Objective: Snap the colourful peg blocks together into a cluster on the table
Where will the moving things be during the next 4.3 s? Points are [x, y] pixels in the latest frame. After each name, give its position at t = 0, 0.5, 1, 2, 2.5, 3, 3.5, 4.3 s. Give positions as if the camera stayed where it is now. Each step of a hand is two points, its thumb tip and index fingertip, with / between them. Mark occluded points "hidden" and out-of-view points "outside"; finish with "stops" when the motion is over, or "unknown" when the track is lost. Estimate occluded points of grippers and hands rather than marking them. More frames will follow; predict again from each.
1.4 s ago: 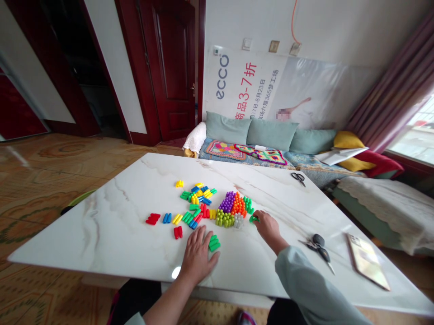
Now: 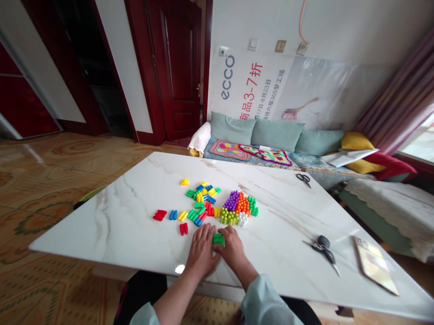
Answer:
green peg block: [218, 239] [254, 230] [257, 217] stops
green three-peg block: [191, 194] [191, 194] [191, 194] [191, 194] [191, 194] [192, 196] [193, 197] [198, 208]
left hand: [215, 249]/[215, 227] [218, 248]/[215, 227] [218, 249]/[215, 227] [222, 250]/[215, 228] [204, 231]/[210, 221] [193, 201]/[200, 190] [192, 201]/[194, 195] [196, 210]/[201, 198]
right hand: [219, 243]/[216, 233] [252, 231]/[252, 228] [260, 220]/[259, 216] [241, 237]/[242, 240] [232, 239]/[231, 241] stops

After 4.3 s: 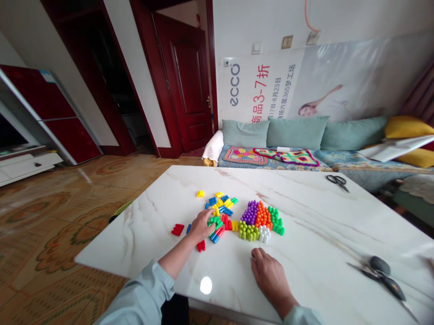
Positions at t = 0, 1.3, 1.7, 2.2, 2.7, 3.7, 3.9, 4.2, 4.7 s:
green peg block: hidden hidden [241, 255] [247, 260] [250, 260] [266, 255] [271, 257] [287, 246] [277, 234]
green three-peg block: [214, 221] [216, 218] [235, 257] [240, 259] [240, 260] [250, 256] stops
left hand: [212, 224]/[216, 211] [217, 220]/[219, 213] [236, 259]/[243, 247] [238, 262]/[244, 244] [241, 262]/[247, 247] [245, 269]/[241, 243] stops
right hand: [256, 259]/[254, 261] [255, 259]/[255, 260] [253, 259]/[254, 258] [246, 270]/[244, 250] [251, 262]/[247, 249] [265, 258]/[264, 254] [269, 259]/[269, 256] [287, 248]/[286, 245] [282, 242]/[281, 240]

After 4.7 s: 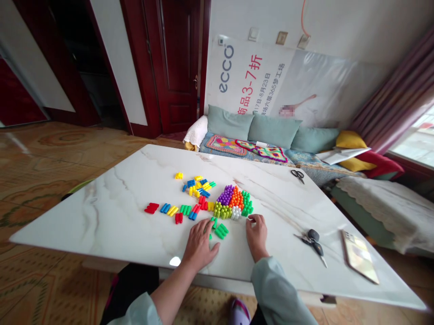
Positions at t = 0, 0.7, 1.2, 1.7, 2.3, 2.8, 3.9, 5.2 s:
green three-peg block: [222, 231] [220, 232] [241, 226] [248, 215] [245, 214] [245, 214] [245, 214] hidden
green peg block: [214, 223] [214, 223] [214, 223] [214, 223] [214, 223] [214, 223] [236, 240] [244, 216]
right hand: [249, 220]/[249, 218] [218, 233]/[223, 222] [237, 227]/[239, 225] [255, 218]/[249, 216] [248, 222]/[249, 224] [246, 223]/[246, 220] [237, 245]/[235, 236] [243, 227]/[242, 221]

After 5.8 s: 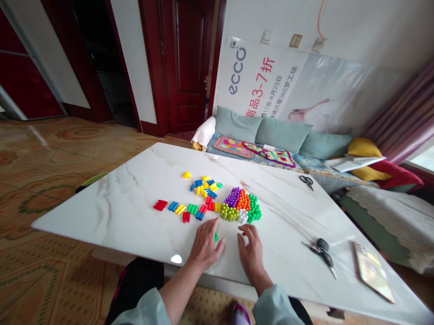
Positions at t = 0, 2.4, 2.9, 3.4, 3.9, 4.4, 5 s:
green peg block: [216, 237] [263, 222] stops
green peg block: [193, 209] [193, 209] [193, 209] [193, 209] [196, 211] [222, 226] [246, 241]
red peg block: [186, 218] [186, 218] [186, 218] [186, 218] [200, 225] [215, 234] [262, 294]
right hand: [241, 235]/[238, 228] [263, 225]/[263, 222] [263, 232]/[259, 230] [251, 246]/[247, 240] [251, 245]/[248, 239] [245, 248]/[246, 233] [249, 245]/[246, 243]

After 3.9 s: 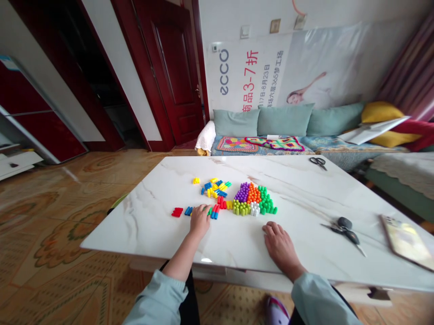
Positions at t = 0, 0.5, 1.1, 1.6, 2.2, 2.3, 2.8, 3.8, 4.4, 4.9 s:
green peg block: [210, 212] [235, 221] [261, 231] [262, 231] [262, 232] [263, 231] [273, 217] stops
red peg block: [215, 223] [230, 229] [286, 279] [286, 279] [286, 279] [286, 279] [286, 279] hidden hidden [225, 221]
left hand: [208, 215]/[213, 207] [236, 226]/[235, 215] [252, 237]/[258, 228] [234, 254]/[239, 238] [233, 239]/[233, 224] stops
right hand: [268, 235]/[263, 230] [261, 238]/[259, 223] [264, 234]/[261, 234] [263, 235]/[261, 233] [264, 235]/[261, 233] [266, 235]/[263, 232] [273, 219]/[274, 217] unknown

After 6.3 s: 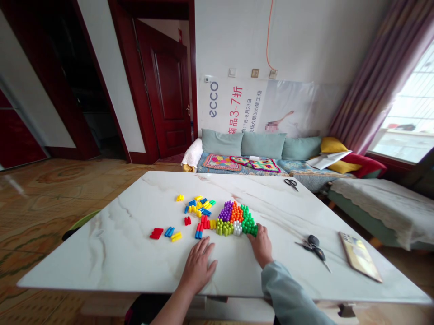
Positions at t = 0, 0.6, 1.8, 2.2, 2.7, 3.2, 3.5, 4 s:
green peg block: [212, 202] [212, 202] [212, 202] [214, 204] [217, 206] [229, 252] [229, 251] [227, 248]
left hand: [213, 261]/[215, 245] [212, 261]/[215, 244] [203, 223]/[209, 215] [214, 204]/[218, 200] [217, 210]/[221, 208] [226, 253]/[229, 250] [212, 245]/[215, 232] [218, 236]/[220, 236]
right hand: [251, 233]/[255, 224] [252, 239]/[254, 237] [235, 250]/[236, 251] [236, 250]/[236, 252] [234, 251]/[235, 246] [233, 252]/[232, 253] [235, 253]/[230, 246] [234, 254]/[227, 245]

